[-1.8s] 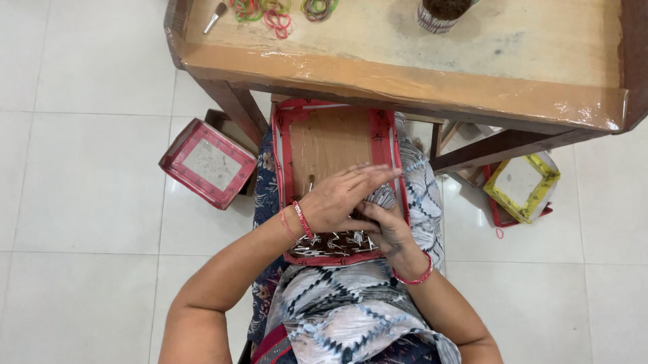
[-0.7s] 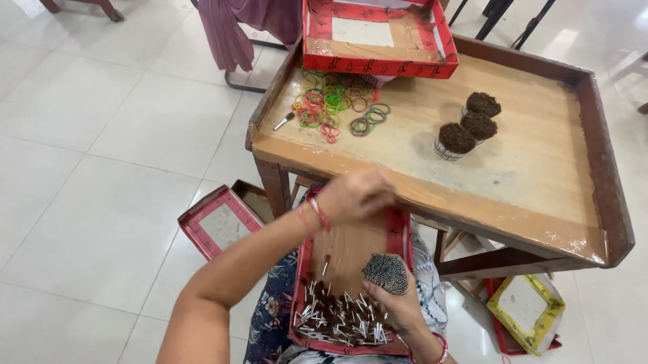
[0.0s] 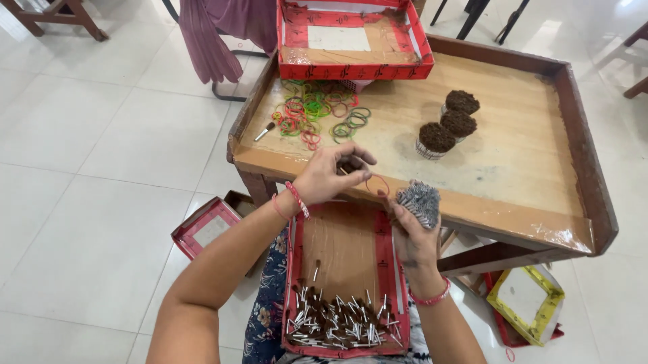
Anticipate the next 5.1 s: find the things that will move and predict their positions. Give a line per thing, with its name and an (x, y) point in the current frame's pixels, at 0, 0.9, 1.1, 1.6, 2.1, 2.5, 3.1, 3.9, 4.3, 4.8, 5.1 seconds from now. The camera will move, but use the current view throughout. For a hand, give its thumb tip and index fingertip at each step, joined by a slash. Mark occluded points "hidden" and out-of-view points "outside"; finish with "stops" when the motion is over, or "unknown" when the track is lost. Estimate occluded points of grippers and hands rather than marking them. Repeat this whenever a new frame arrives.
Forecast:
thick round bundle of brush heads: (418, 204) (385, 248) (378, 257) (402, 243) (392, 249) (382, 264) (382, 277) (334, 249) (386, 171) (391, 156) (391, 156)
red rubber band: (377, 185) (371, 259) (391, 260) (375, 249) (375, 258) hidden hidden hidden hidden hidden hidden
left hand: (365, 173)/(368, 160) (377, 286)/(368, 226) (387, 288)/(391, 226) (368, 255)/(371, 228) (377, 276)/(393, 223) (374, 290)/(399, 242) (371, 299)/(394, 262) (345, 249)/(345, 230) (374, 151)/(380, 147) (377, 176)/(380, 142) (380, 166)/(385, 143)
right hand: (399, 209)/(412, 183) (366, 253)/(389, 229) (367, 256)/(383, 232) (378, 243)/(408, 228) (373, 264)/(382, 239) (364, 275)/(369, 250) (365, 278)/(368, 254) (346, 285)/(352, 264) (375, 192)/(389, 159) (386, 173)/(403, 147) (387, 173)/(402, 150)

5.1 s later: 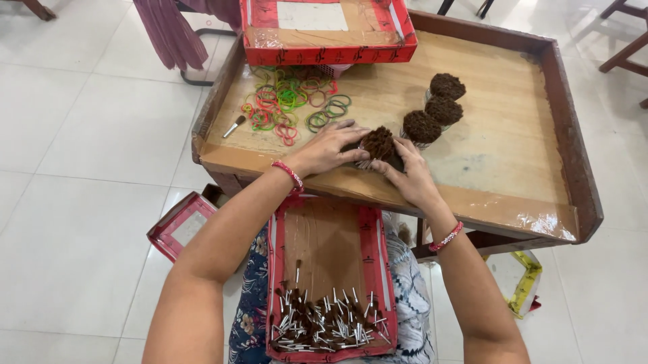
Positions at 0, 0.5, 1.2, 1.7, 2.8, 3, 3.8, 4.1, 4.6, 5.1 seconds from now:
thick round bundle of brush heads: (378, 147) (377, 148) (374, 149) (382, 145) (391, 146) (391, 148) (395, 155) stops
left hand: (366, 158)/(371, 131) (361, 160)/(368, 131) (357, 158)/(365, 131) (362, 163)/(360, 133) (400, 151)/(402, 128) (403, 147)/(399, 139) (414, 137)/(431, 107) (406, 154)/(400, 111) (389, 142)/(392, 111) (378, 191)/(375, 167)
right hand: (373, 165)/(390, 139) (369, 167)/(386, 142) (366, 168)/(382, 135) (380, 172)/(397, 127) (434, 148)/(417, 149) (437, 146)/(419, 148) (429, 153)/(417, 151) (427, 155)/(417, 152) (404, 169)/(412, 149) (368, 169)/(393, 134)

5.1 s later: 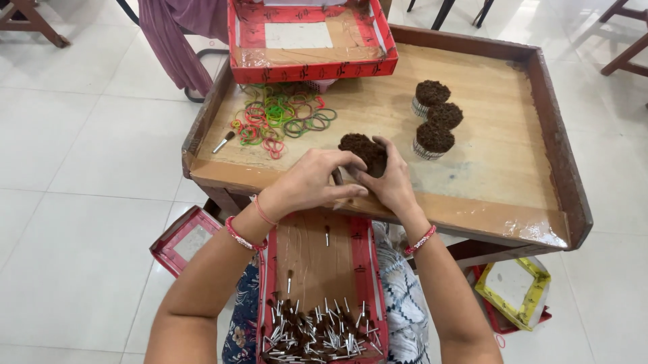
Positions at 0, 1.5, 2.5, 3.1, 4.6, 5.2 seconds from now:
thick round bundle of brush heads: (362, 157) (368, 156) (371, 161) (388, 142) hidden hidden
left hand: (361, 191)/(358, 168) (370, 168)/(374, 144) (374, 153)/(370, 148) (397, 154)/(400, 129) (321, 261)/(323, 249) (293, 274)/(298, 262)
right hand: (354, 172)/(377, 136) (404, 165)/(409, 152) (394, 161)/(391, 142) (425, 158)/(431, 145) (345, 277)/(330, 275) (345, 281)/(339, 282)

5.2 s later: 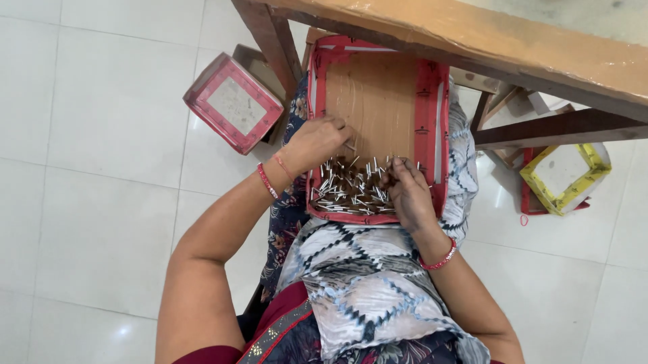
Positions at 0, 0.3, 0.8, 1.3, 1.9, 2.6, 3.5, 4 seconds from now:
small bunch of brush heads: (397, 170) (393, 164) (406, 167) (395, 160) (385, 160) (403, 152) (387, 158) (383, 165)
left hand: (339, 149)/(346, 136) (372, 162)/(368, 150) (336, 172)/(351, 165) (379, 165)/(378, 155) (388, 153)/(394, 134) (396, 166)/(400, 155) (371, 152)/(379, 132) (374, 152)/(380, 140)
right hand: (399, 163)/(390, 163) (390, 158)/(378, 156) (413, 164)/(398, 161) (392, 158)/(386, 147) (383, 163)/(372, 160) (411, 151)/(394, 146) (395, 153)/(378, 158) (379, 167)/(370, 167)

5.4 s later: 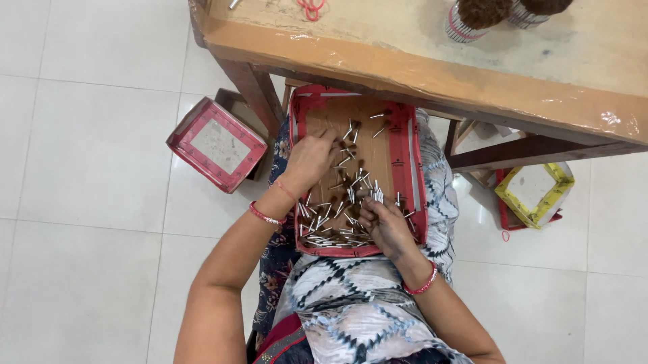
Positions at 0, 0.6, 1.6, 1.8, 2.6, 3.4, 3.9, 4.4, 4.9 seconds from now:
small bunch of brush heads: (375, 198) (385, 195) (391, 195) (388, 195) (388, 204) (385, 195) (387, 197) (382, 195) (376, 202)
left hand: (336, 150)/(334, 138) (359, 159)/(352, 148) (346, 155)/(348, 144) (376, 199)/(375, 187) (380, 196)/(395, 184) (379, 173)/(378, 157) (370, 188)/(372, 174) (340, 176)/(338, 165) (351, 185)/(353, 172)
right hand: (368, 201)/(360, 196) (387, 184)/(378, 193) (389, 189)/(379, 191) (385, 185)/(372, 178) (402, 186)/(387, 184) (388, 188)/(378, 187) (388, 184)/(378, 182) (374, 191)/(369, 186) (379, 188)/(366, 192)

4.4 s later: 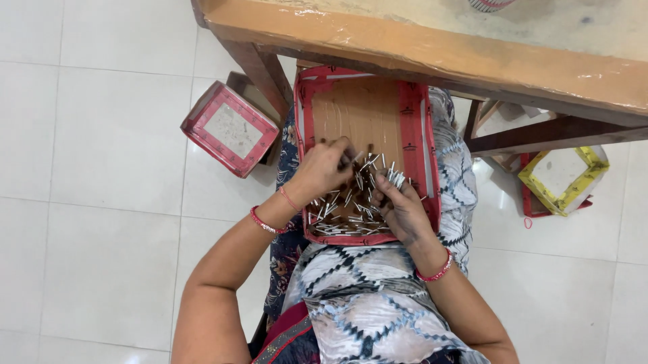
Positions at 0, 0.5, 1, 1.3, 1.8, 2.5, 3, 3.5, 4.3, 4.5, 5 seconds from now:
small bunch of brush heads: (391, 183) (385, 190) (396, 184) (391, 190) (412, 185) (394, 183) (383, 188) (382, 188) (389, 193) (389, 187) (403, 187)
left hand: (347, 164)/(344, 152) (357, 173)/(360, 159) (348, 187)/(349, 170) (375, 203)/(384, 193) (354, 195)/(358, 185) (367, 180)/(371, 171) (372, 178)/(376, 165) (377, 180)/(383, 161) (383, 208)/(402, 180) (386, 213)/(405, 172) (356, 159)/(366, 147)
right hand: (382, 178)/(377, 174) (388, 176)/(374, 180) (390, 179)/(382, 180) (393, 178)/(379, 179) (412, 178)/(402, 178) (391, 174)/(377, 172) (386, 181)/(372, 178) (373, 189)/(365, 186) (387, 190)/(377, 180) (386, 188)/(376, 183) (394, 182)/(391, 183)

